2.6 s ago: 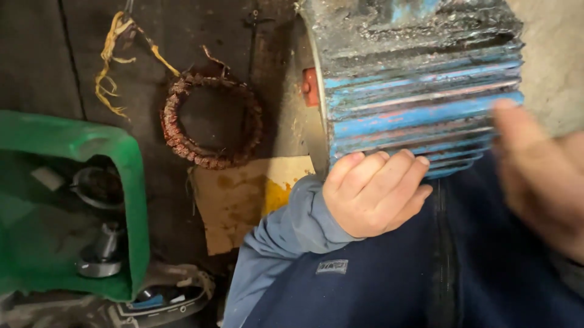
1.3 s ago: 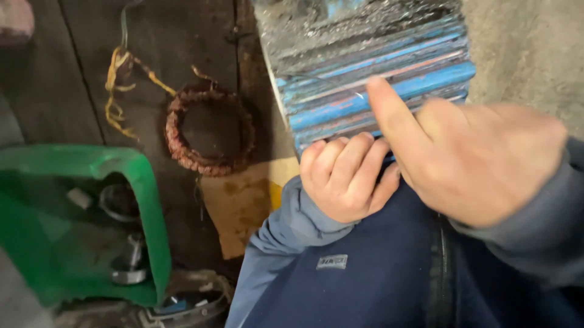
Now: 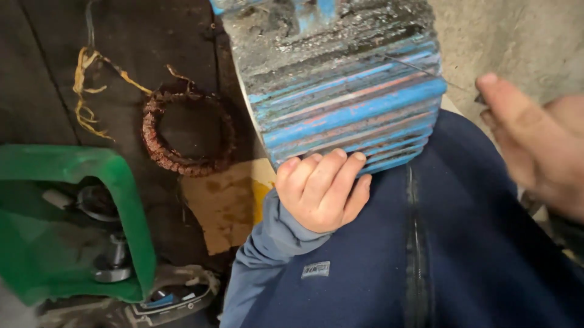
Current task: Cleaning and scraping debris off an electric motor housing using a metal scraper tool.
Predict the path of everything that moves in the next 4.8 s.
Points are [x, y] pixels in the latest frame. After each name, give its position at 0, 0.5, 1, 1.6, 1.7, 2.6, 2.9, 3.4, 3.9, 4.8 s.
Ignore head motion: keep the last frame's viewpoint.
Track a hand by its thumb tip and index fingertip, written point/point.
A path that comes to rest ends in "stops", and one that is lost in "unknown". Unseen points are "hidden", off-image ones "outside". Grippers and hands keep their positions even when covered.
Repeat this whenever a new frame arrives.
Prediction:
blue finned motor housing: [334, 77] [331, 76] [321, 82] [322, 79] [325, 74] [323, 75] [340, 85] [361, 107] [394, 127] [378, 112]
metal scraper knife with dark handle: [456, 87] [404, 89] [351, 92] [436, 102] [442, 92] outside outside outside outside outside
left hand: [363, 172]/[356, 154] [357, 171]/[353, 156] [343, 163]/[340, 157] [344, 168]/[341, 154] [344, 167]/[341, 153] [351, 149]/[349, 145] [364, 149]/[358, 145] [379, 150]/[351, 159] [390, 159]/[362, 167] [362, 160]/[352, 158]
right hand: [486, 123]/[476, 89] [401, 108]/[372, 76] [400, 123]/[359, 86] [466, 127]/[449, 96] [471, 119]/[459, 100] outside outside outside/[517, 0] outside/[468, 5] outside

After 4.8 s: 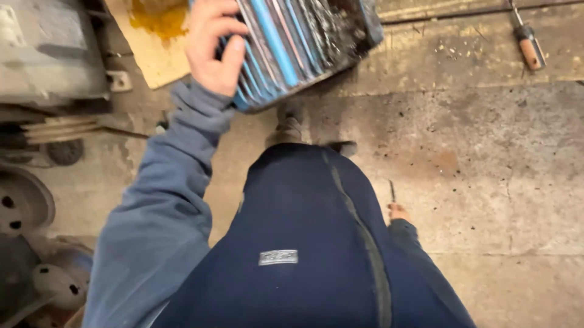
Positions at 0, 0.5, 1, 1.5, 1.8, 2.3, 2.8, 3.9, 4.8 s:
blue finned motor housing: [287, 44] outside outside outside outside outside outside outside [252, 15]
metal scraper knife with dark handle: [392, 196] [358, 82] outside [329, 13] outside outside outside hidden [411, 60]
left hand: [241, 39]/[240, 28] [249, 24]/[250, 7] [241, 20]/[244, 1] [231, 24]/[235, 11] [218, 12]/[221, 4] [218, 14]/[220, 9] [224, 24]/[227, 16] [183, 42]/[189, 25] outside
right hand: [393, 198]/[391, 202] [373, 116]/[371, 83] [317, 7]/outside [335, 56]/[331, 4] outside outside [327, 56]/outside unknown

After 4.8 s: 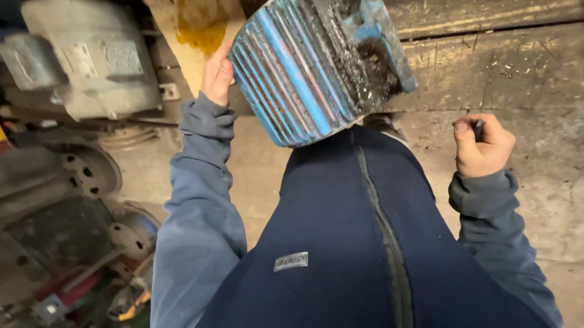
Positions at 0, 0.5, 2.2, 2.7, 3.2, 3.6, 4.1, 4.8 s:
blue finned motor housing: [315, 66] [287, 84] hidden [233, 115] [225, 122] [210, 127] [179, 112] outside
metal scraper knife with dark handle: [478, 128] [442, 72] hidden hidden hidden [241, 105] [227, 127] [357, 62]
left hand: [226, 61]/[242, 42] [262, 153]/[261, 127] unknown
right hand: [459, 120]/[458, 125] [443, 92]/[442, 89] unknown

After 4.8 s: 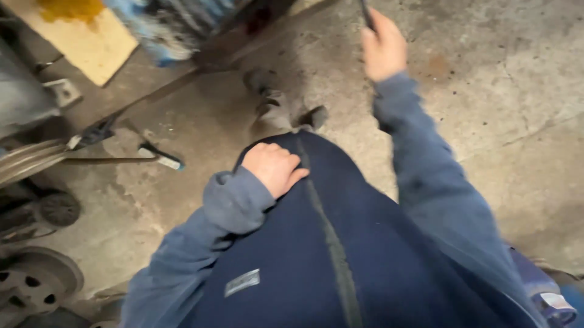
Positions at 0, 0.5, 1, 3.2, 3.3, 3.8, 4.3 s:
metal scraper knife with dark handle: [367, 14] [370, 75] [386, 125] hidden hidden outside [82, 10]
left hand: [305, 174]/[289, 169] [310, 175]/[305, 158] [218, 139]/[220, 125] unknown
right hand: [367, 34]/[370, 14] [369, 94]/[372, 79] [386, 133]/[385, 131] outside [2, 25]/outside [60, 58]/[53, 2] [91, 77]/[84, 27]

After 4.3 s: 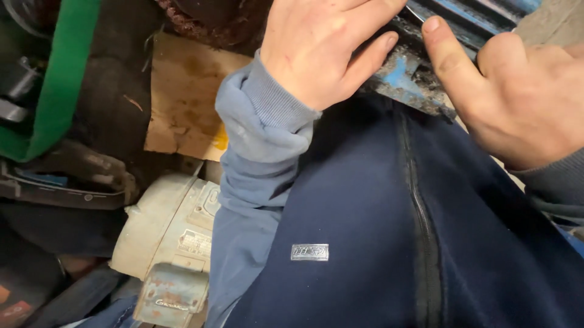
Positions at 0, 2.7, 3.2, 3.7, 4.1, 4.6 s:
metal scraper knife with dark handle: [415, 15] hidden hidden hidden outside outside
right hand: [461, 79]/[435, 29] [477, 22]/[445, 65] [417, 82]/[414, 93] [537, 192]/[502, 172] outside outside

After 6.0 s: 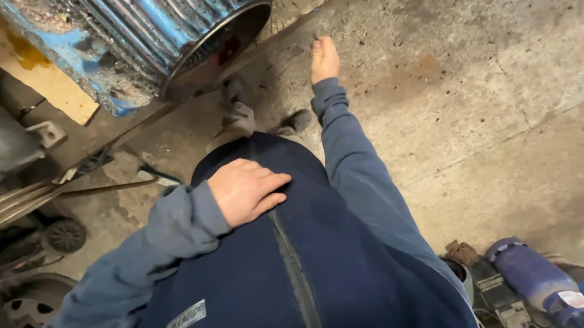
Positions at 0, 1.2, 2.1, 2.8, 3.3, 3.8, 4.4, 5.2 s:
metal scraper knife with dark handle: [316, 36] [364, 47] [347, 73] [237, 112] [213, 92] [255, 170] [231, 159] [221, 171]
left hand: [282, 201]/[286, 182] [281, 194]/[281, 177] [12, 202]/[39, 161] outside/[41, 125] outside/[41, 128] outside/[23, 127] [144, 133]/[147, 112] [138, 136]/[141, 115]
right hand: [316, 41]/[317, 41] [372, 43]/[354, 52] [342, 87]/[348, 82] [248, 127]/[259, 107] [218, 109]/[245, 93] [263, 186]/[271, 176] [241, 175]/[254, 168] [231, 190]/[237, 178]

